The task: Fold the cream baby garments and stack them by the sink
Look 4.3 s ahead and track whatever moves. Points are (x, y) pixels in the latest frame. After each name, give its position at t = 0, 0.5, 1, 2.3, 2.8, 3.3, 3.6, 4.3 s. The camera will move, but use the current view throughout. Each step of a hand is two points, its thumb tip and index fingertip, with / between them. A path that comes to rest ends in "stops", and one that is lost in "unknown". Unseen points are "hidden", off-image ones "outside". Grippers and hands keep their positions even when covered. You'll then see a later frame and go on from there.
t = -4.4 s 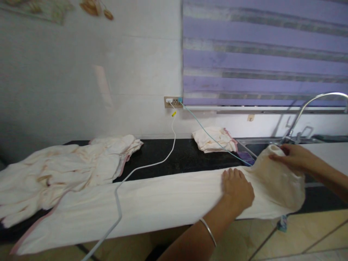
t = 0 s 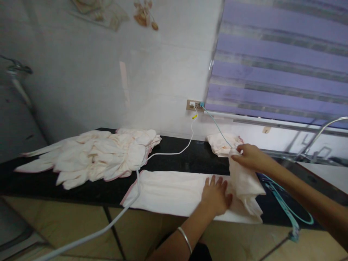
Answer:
cream baby garment with pink trim: (198, 194) (185, 192) (185, 193) (193, 196) (193, 196) (197, 196) (208, 196) (211, 197)
right hand: (233, 157)/(237, 157) (202, 177)/(203, 176) (205, 185)/(201, 180) (193, 184)/(190, 174) (191, 188)/(189, 176) (192, 187)/(189, 176) (195, 183)/(194, 172) (219, 171)/(220, 164)

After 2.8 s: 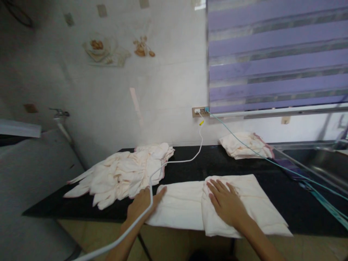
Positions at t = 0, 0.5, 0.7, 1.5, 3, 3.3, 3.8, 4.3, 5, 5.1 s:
cream baby garment with pink trim: (215, 205) (220, 204) (232, 204) (236, 205) (237, 204) (234, 185) (214, 163) (205, 162) stops
left hand: (164, 189)/(153, 192) (183, 185)/(181, 181) (205, 177)/(199, 172) (242, 198)/(239, 183) (218, 188)/(215, 191) (217, 173)/(211, 174) (201, 158)/(202, 153) (198, 157)/(203, 159) stops
right hand: (211, 196)/(207, 184) (211, 196)/(207, 184) (214, 191)/(211, 179) (237, 174)/(237, 166) (246, 194)/(245, 189) (243, 179)/(242, 173) (221, 162)/(221, 159) (213, 161)/(215, 153) stops

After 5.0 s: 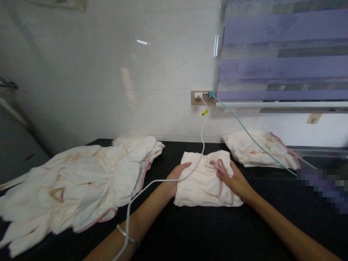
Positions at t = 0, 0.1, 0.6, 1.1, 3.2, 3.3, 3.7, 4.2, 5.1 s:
cream baby garment with pink trim: (207, 179) (207, 179) (207, 180) (206, 179) (256, 145) stops
left hand: (194, 165)/(200, 167) (193, 164)/(200, 167) (194, 165)/(202, 168) (194, 165)/(200, 166) (231, 140)/(230, 139) unknown
right hand: (218, 172)/(220, 160) (218, 172)/(220, 161) (218, 173)/(219, 162) (218, 173)/(219, 162) (263, 132)/(269, 126) (252, 138)/(255, 129) (211, 169)/(218, 181) (209, 179)/(219, 185) (209, 173)/(219, 183)

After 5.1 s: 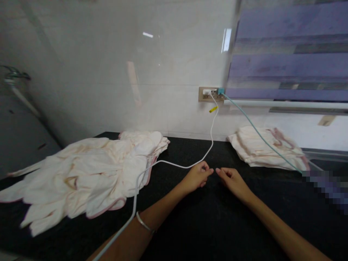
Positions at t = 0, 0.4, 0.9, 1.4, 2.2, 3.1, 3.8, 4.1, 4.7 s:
cream baby garment with pink trim: (133, 161) (133, 161) (133, 161) (133, 161) (180, 166) (193, 170) (201, 185) (203, 203) (232, 215)
small clear plastic scrap: (210, 176) (207, 175) (203, 174) (203, 174) hidden hidden hidden hidden hidden
left hand: (216, 170)/(208, 172) (214, 178)/(208, 180) (182, 158)/(181, 159) (159, 151)/(155, 151) (214, 185)/(216, 186) (209, 175)/(201, 162) (215, 183)/(206, 175) (228, 198)/(214, 200) (233, 191)/(219, 196)
right hand: (215, 170)/(225, 181) (215, 170)/(223, 181) (217, 168)/(224, 181) (215, 170)/(223, 182) (215, 180)/(211, 168) (230, 164)/(224, 158) (223, 172)/(217, 167) (221, 172)/(216, 172) (221, 171)/(217, 172)

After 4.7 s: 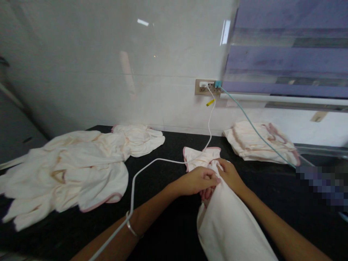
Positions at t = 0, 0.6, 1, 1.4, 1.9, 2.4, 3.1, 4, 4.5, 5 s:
cream baby garment with pink trim: (224, 207) (222, 207) (220, 208) (219, 208) (213, 202) (211, 200) (210, 205) (214, 209) stops
left hand: (226, 183)/(213, 189) (210, 169)/(196, 179) (208, 170)/(200, 178) (207, 174)/(209, 169) (191, 162)/(181, 154) (188, 162)/(192, 151) (207, 168)/(205, 165) (211, 223)/(232, 210) (205, 158)/(208, 157) (211, 175)/(199, 184)
right hand: (215, 164)/(211, 166) (215, 164)/(214, 170) (216, 167)/(220, 176) (216, 166)/(219, 174) (229, 156)/(225, 156) (220, 157)/(222, 153) (217, 157)/(214, 153) (219, 159)/(219, 161) (229, 150)/(222, 150) (226, 153)/(226, 157)

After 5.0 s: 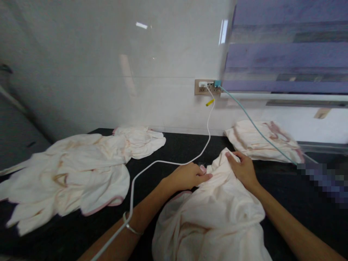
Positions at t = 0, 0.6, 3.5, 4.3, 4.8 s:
cream baby garment with pink trim: (215, 210) (211, 212) (218, 189) (207, 183) (216, 204)
left hand: (212, 176)/(201, 185) (209, 176)/(208, 170) (203, 172)/(201, 164) (212, 180)/(202, 183) (254, 230)/(233, 209)

